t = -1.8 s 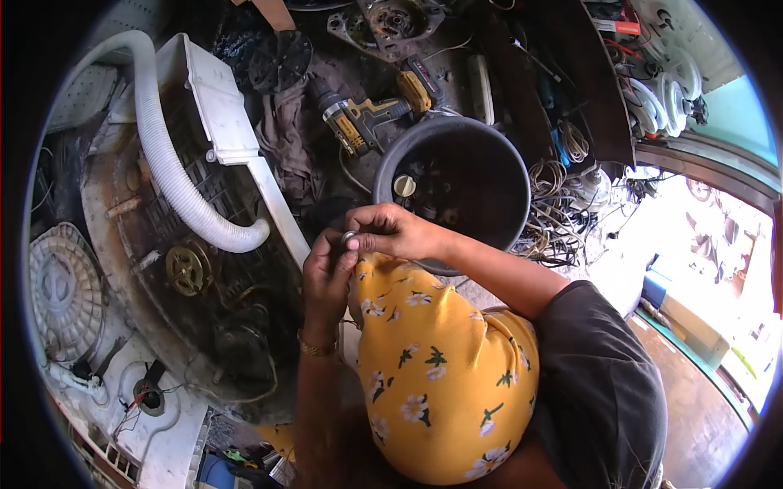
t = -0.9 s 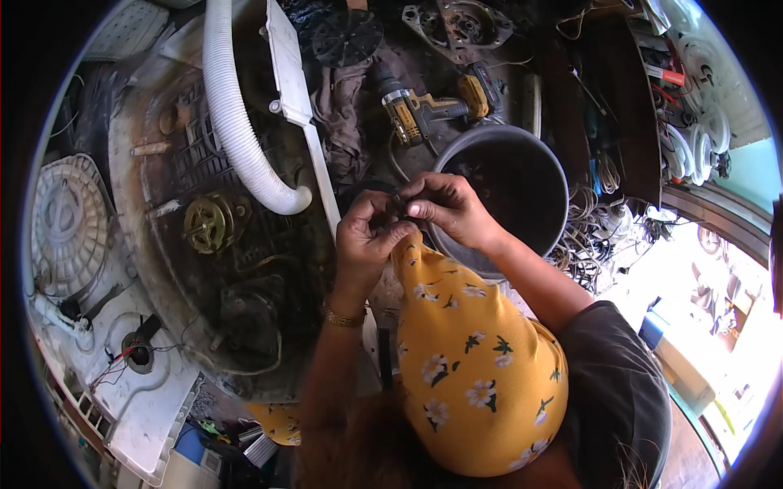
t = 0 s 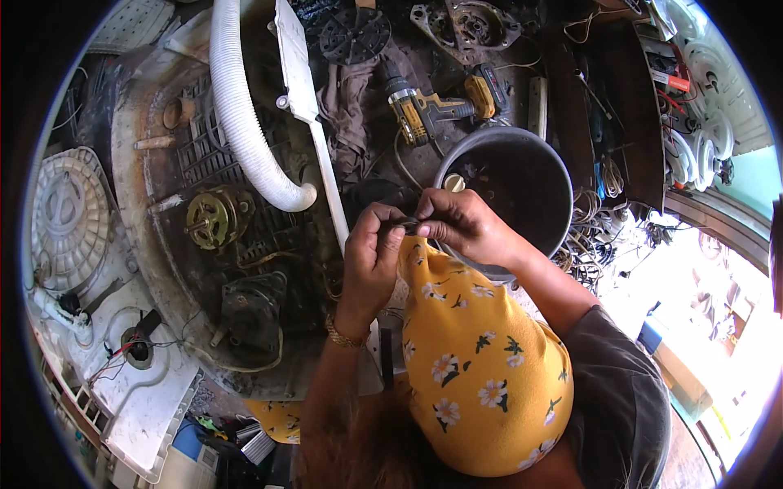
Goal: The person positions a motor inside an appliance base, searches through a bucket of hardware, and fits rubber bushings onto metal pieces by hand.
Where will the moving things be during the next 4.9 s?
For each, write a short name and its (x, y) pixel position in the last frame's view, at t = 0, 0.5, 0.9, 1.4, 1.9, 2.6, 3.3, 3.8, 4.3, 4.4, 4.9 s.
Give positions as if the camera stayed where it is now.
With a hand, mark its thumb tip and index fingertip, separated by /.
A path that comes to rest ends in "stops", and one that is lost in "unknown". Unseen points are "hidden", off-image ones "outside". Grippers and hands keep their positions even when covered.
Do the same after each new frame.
small metal piece with black rubber bushing: (410, 225) (407, 223) (406, 227) (423, 245) (418, 256) (415, 261) (417, 251) (416, 255) (417, 247) (418, 246) (419, 238)
left hand: (400, 227)/(401, 223) (401, 226)/(398, 221) (405, 231)/(394, 225) (421, 251)/(423, 245) (415, 264)/(412, 251) (408, 259)/(415, 263) (413, 259)/(411, 254) (413, 259)/(410, 252) (411, 252)/(408, 244) (417, 250)/(416, 243) (415, 242)/(413, 238)
right hand: (417, 229)/(425, 223) (415, 222)/(419, 226) (421, 230)/(425, 222) (422, 236)/(427, 240) (419, 242)/(423, 255) (422, 271)/(435, 260) (424, 263)/(436, 255) (423, 259)/(430, 261) (427, 256)/(432, 251) (429, 259)/(434, 252) (428, 241)/(429, 242)

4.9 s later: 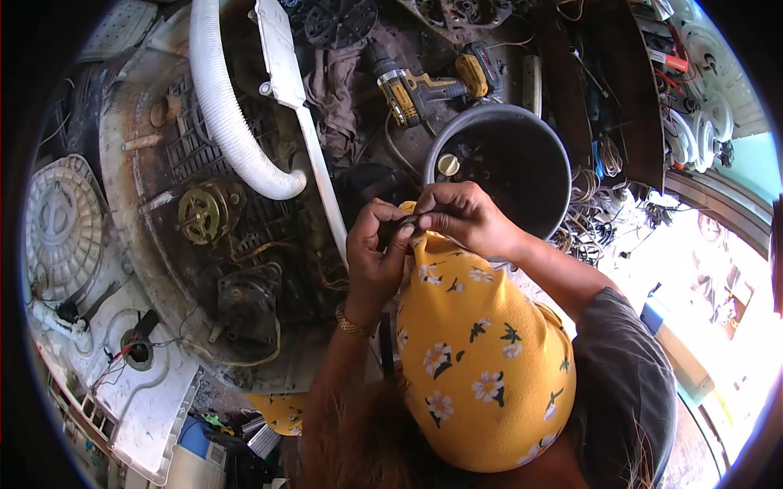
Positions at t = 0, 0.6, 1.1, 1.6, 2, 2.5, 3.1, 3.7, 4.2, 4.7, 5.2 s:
small metal piece with black rubber bushing: (411, 220) (413, 206) (403, 198) (405, 199) (410, 194) (414, 233) (319, 251) (325, 260) (324, 265) stops
left hand: (408, 225)/(405, 220) (411, 211)/(408, 206) (402, 204)/(399, 195) (400, 204)/(400, 193) (407, 200)/(410, 191) (404, 231)/(403, 227) (316, 248)/(318, 244) (317, 262)/(318, 246) (312, 268)/(313, 249) (309, 267)/(313, 255) (312, 259)/(316, 249)
right hand: (421, 222)/(421, 224) (421, 210)/(423, 210) (416, 207)/(418, 201) (417, 206)/(426, 197) (419, 199)/(423, 201) (422, 240)/(424, 238) (514, 204)/(498, 200) (482, 190)/(472, 183) (487, 182)/(476, 174) (515, 185)/(507, 176) (486, 200)/(476, 195)

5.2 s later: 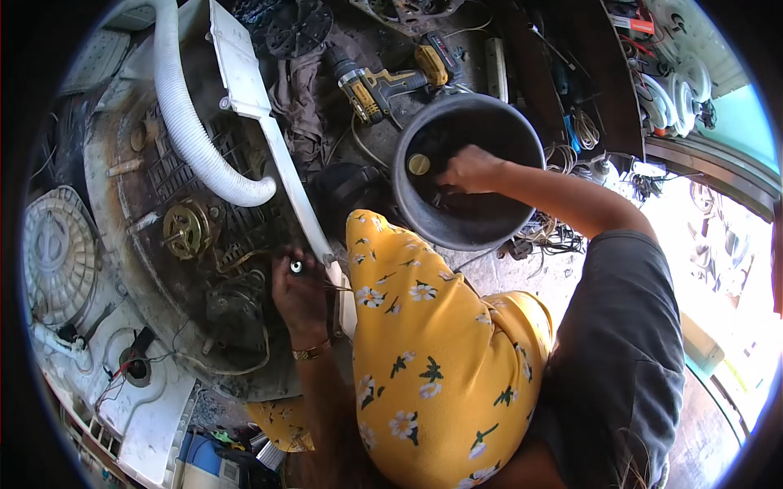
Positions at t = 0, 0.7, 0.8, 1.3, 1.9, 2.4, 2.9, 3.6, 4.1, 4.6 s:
right hand: (457, 186)/(447, 183) (477, 152)/(480, 152) (476, 171)/(475, 160) (478, 179)/(475, 163) (465, 192)/(452, 182) (428, 168)/(421, 149) (456, 171)/(451, 157) (451, 194)/(453, 188) (436, 161)/(427, 149) (463, 197)/(457, 188)

